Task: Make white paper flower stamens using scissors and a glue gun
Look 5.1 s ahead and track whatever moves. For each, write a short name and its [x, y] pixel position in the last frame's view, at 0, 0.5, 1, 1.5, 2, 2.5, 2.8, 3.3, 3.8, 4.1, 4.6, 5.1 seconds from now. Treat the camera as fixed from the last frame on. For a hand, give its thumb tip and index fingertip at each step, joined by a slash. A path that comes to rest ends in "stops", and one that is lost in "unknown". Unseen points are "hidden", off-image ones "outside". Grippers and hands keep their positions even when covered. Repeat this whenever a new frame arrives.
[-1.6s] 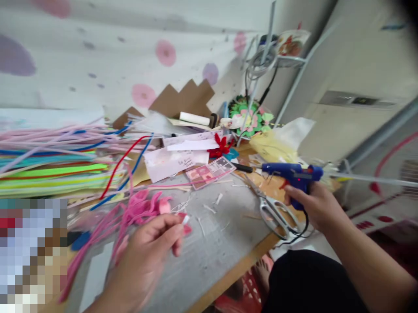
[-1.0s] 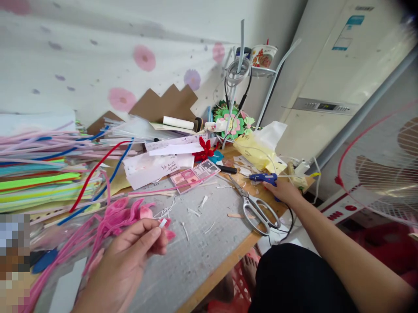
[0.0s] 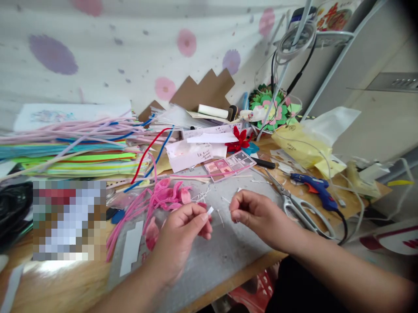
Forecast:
flat white paper strip: [210, 211] [212, 216] [214, 217] [215, 227] [208, 227] [214, 222] [217, 225] [215, 227] hidden hidden hidden [216, 224]
thin white paper stamen: [226, 202] [221, 207] [216, 213] [221, 231] [221, 227] [219, 227] [222, 236] [220, 235] [218, 238] [221, 239] [222, 235] [223, 230]
left hand: [210, 213]/[210, 223] [210, 216]/[212, 226] [211, 219]/[212, 227] [214, 227]/[212, 235] [219, 227]/[219, 229] [212, 220]/[213, 232] [215, 222]/[212, 238] [212, 225]/[210, 243] [212, 225]/[213, 246] [213, 227]/[216, 246] [214, 229]/[220, 245] [216, 224]/[219, 243]
right hand: [231, 214]/[235, 215] [211, 226]/[223, 207] [215, 229]/[218, 211] [218, 223]/[222, 215] [218, 219]/[224, 214] [217, 215]/[223, 212] [219, 225]/[219, 219] [216, 233]/[217, 222] [215, 227]/[215, 226] [218, 226]/[215, 225] [224, 224]/[217, 230] [220, 220]/[215, 225]

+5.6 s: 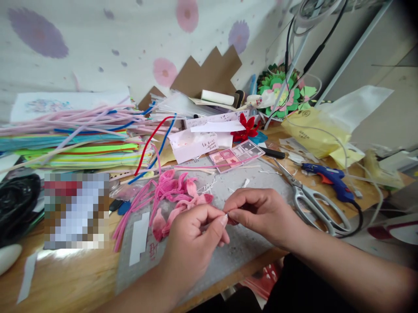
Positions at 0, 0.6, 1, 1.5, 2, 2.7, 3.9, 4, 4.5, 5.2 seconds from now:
flat white paper strip: [219, 220] [210, 223] [210, 221] [211, 223] [220, 211] [222, 212] [221, 217] [222, 218] [227, 220] [234, 224]
thin white paper stamen: [232, 226] [231, 229] [227, 215] [227, 217] [227, 219] [226, 212] [232, 223] [234, 226] [232, 217] [238, 230]
left hand: [224, 218]/[228, 232] [223, 218]/[227, 231] [222, 218]/[225, 234] [225, 219]/[228, 236] [222, 211]/[223, 225] [223, 212]/[225, 227] [222, 214]/[221, 224] [223, 215]/[223, 224] [229, 216]/[230, 226] [232, 224]/[236, 230]
right hand: [228, 215]/[226, 218] [228, 217]/[228, 215] [228, 215]/[224, 215] [224, 216]/[229, 218] [236, 201]/[234, 203] [229, 213]/[229, 218] [270, 219]/[273, 228] [267, 222]/[268, 227] [237, 221]/[230, 228] [239, 222]/[242, 228]

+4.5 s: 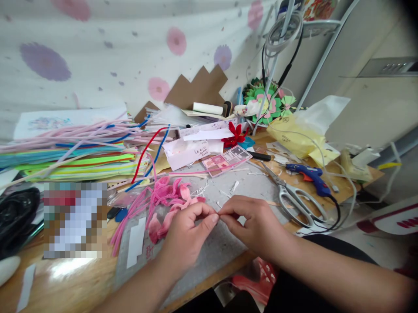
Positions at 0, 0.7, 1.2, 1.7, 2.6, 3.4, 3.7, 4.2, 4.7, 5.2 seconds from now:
large silver scissors: [287, 191] [287, 191] [283, 193] [274, 208] [247, 251] [247, 249] [248, 251] [251, 254] [291, 218] [291, 186]
flat white paper strip: [216, 216] [221, 218] [211, 207] [204, 196] [202, 200] [205, 203] [203, 202] [205, 202] [210, 239] [210, 239]
thin white paper stamen: [219, 214] [223, 224] [215, 211] [209, 207] [199, 200] [200, 202] [200, 200] [204, 204] [203, 207] [202, 192]
left hand: [216, 212]/[218, 221] [218, 219]/[221, 224] [210, 207]/[211, 222] [207, 203]/[206, 211] [200, 200]/[197, 207] [202, 202]/[198, 209] [199, 201]/[197, 207] [204, 200]/[196, 203] [201, 198]/[193, 200] [197, 194]/[188, 194]
right hand: [223, 217]/[217, 223] [224, 216]/[226, 222] [291, 187]/[289, 180] unknown

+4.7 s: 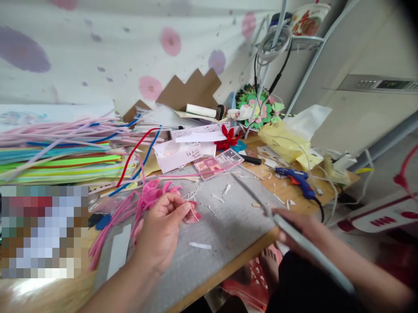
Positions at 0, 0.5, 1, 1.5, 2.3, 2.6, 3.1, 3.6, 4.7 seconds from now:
large silver scissors: [281, 223] [281, 190] [276, 191] stops
thin white paper stamen: [194, 213] [194, 197] hidden hidden hidden hidden hidden hidden hidden
left hand: [192, 203]/[184, 206] [188, 199]/[179, 200] [191, 189]/[192, 189] [187, 182]/[190, 187] [183, 218]/[185, 212] [175, 216]/[180, 216] [177, 203]/[185, 195] [194, 198]/[195, 190] [239, 201]/[236, 199]
right hand: [276, 235]/[267, 222] [281, 194]/[284, 191] [277, 197]/[281, 192] [279, 191]/[278, 183] [194, 207]/[200, 210] [197, 204]/[199, 209] [200, 186]/[207, 191] [182, 181]/[190, 187] [262, 179]/[254, 191]

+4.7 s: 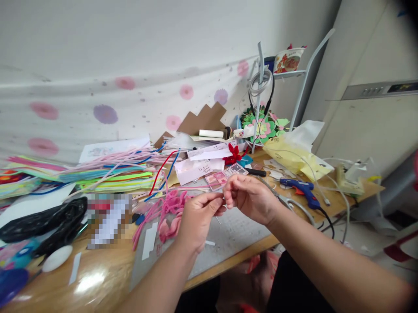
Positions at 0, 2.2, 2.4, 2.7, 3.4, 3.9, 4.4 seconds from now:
thin white paper stick: [219, 219] [219, 219] [219, 219] [219, 219] [219, 219] [218, 214] [217, 210]
left hand: [224, 199]/[225, 198] [222, 260]/[234, 259] [199, 237]/[209, 238] [208, 215]/[212, 214] [204, 217]/[211, 216] [204, 216]/[210, 217] [199, 208]/[205, 207]

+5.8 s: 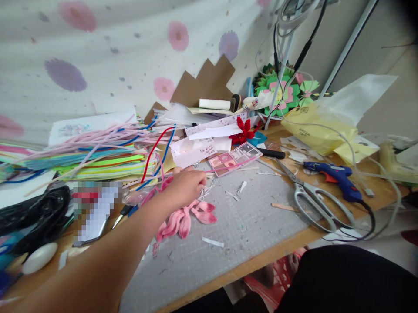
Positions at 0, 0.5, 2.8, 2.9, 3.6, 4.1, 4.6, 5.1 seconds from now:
short rolled white paper piece: [233, 197] [233, 197] hidden [240, 198] [221, 191] [220, 195] [227, 200] [232, 206]
left hand: [199, 186]/[203, 190] [195, 198]/[205, 198] [237, 202]/[239, 206] [235, 200]/[238, 206] [219, 196]/[219, 191] [221, 199]/[221, 201] [228, 207]/[229, 215] [234, 211]/[233, 216]

